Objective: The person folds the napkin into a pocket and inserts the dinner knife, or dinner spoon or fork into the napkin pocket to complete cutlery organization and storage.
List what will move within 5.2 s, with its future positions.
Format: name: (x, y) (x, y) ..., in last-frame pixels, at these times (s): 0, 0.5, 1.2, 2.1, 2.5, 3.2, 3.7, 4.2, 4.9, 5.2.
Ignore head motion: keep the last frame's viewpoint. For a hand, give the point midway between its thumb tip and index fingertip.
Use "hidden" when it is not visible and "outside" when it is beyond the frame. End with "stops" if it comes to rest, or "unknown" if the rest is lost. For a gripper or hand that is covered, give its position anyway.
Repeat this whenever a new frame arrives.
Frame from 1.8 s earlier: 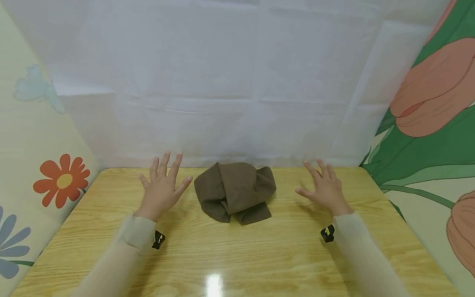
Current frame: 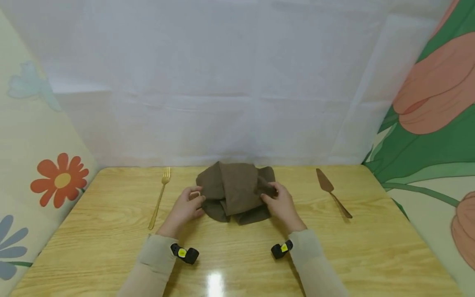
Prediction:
left hand: (189, 191) (193, 192) (188, 183) (174, 177) (181, 183) (195, 196) (183, 190) (172, 188) (173, 210) (173, 199)
right hand: (248, 190) (248, 193) (256, 185) (264, 189) (263, 196) (261, 201) (270, 184) (288, 176) (289, 180) (282, 188)

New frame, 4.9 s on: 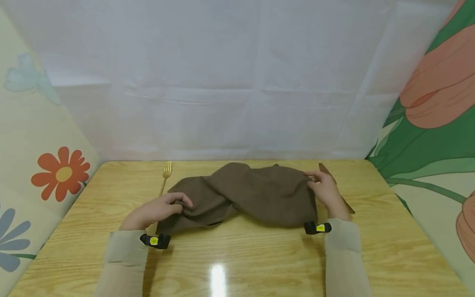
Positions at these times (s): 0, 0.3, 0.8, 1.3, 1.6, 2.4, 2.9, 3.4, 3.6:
brown cloth napkin: (239, 193) (239, 194) (237, 196) (238, 201) stops
left hand: (174, 205) (174, 194) (164, 184) (166, 190) (169, 183) (173, 187) (172, 186) (176, 196) (179, 202)
right hand: (291, 176) (284, 183) (286, 196) (285, 194) (279, 178) (246, 178) (247, 181) (256, 164) (263, 152)

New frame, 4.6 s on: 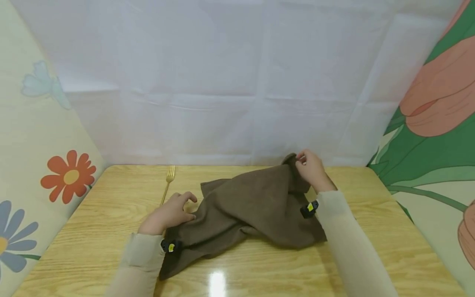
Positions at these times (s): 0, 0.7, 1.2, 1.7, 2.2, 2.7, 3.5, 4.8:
left hand: (183, 208) (202, 193) (201, 190) (179, 170) (171, 159) (183, 180) (157, 226) (154, 230)
right hand: (281, 159) (285, 180) (285, 177) (297, 162) (295, 161) (286, 170) (303, 203) (312, 214)

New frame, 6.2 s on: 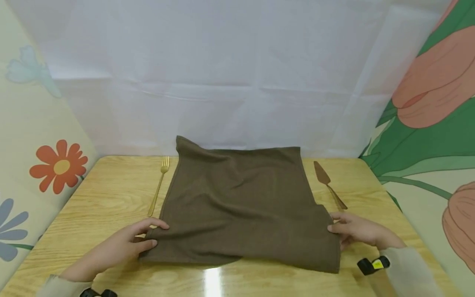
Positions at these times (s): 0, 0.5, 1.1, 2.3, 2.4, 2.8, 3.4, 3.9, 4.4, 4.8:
brown cloth napkin: (241, 210) (240, 216) (241, 219) (241, 222) (241, 222) (241, 225) (240, 225) (240, 224) (243, 229) (243, 228)
left hand: (151, 231) (149, 254) (154, 235) (175, 225) (174, 226) (173, 230) (172, 208) (182, 193) (185, 202) (183, 198)
right hand: (307, 225) (308, 219) (302, 213) (275, 201) (275, 203) (276, 205) (277, 196) (274, 183) stops

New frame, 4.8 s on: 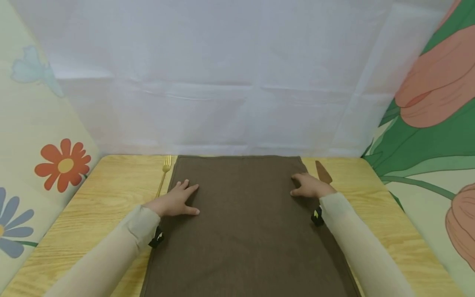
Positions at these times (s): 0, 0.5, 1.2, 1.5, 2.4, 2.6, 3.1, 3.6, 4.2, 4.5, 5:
left hand: (185, 197) (215, 191) (202, 202) (217, 218) (193, 269) (189, 270) (179, 268) (178, 215) (172, 180) (173, 175) (177, 171)
right hand: (275, 183) (238, 187) (255, 192) (245, 213) (264, 246) (272, 247) (286, 241) (285, 206) (283, 175) (286, 168) (284, 166)

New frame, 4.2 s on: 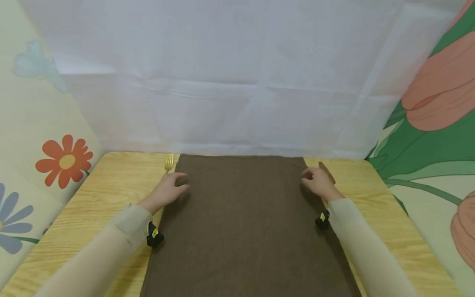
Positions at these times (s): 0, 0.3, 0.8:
left hand: (174, 179) (175, 174) (179, 170)
right hand: (286, 176) (289, 168) (287, 166)

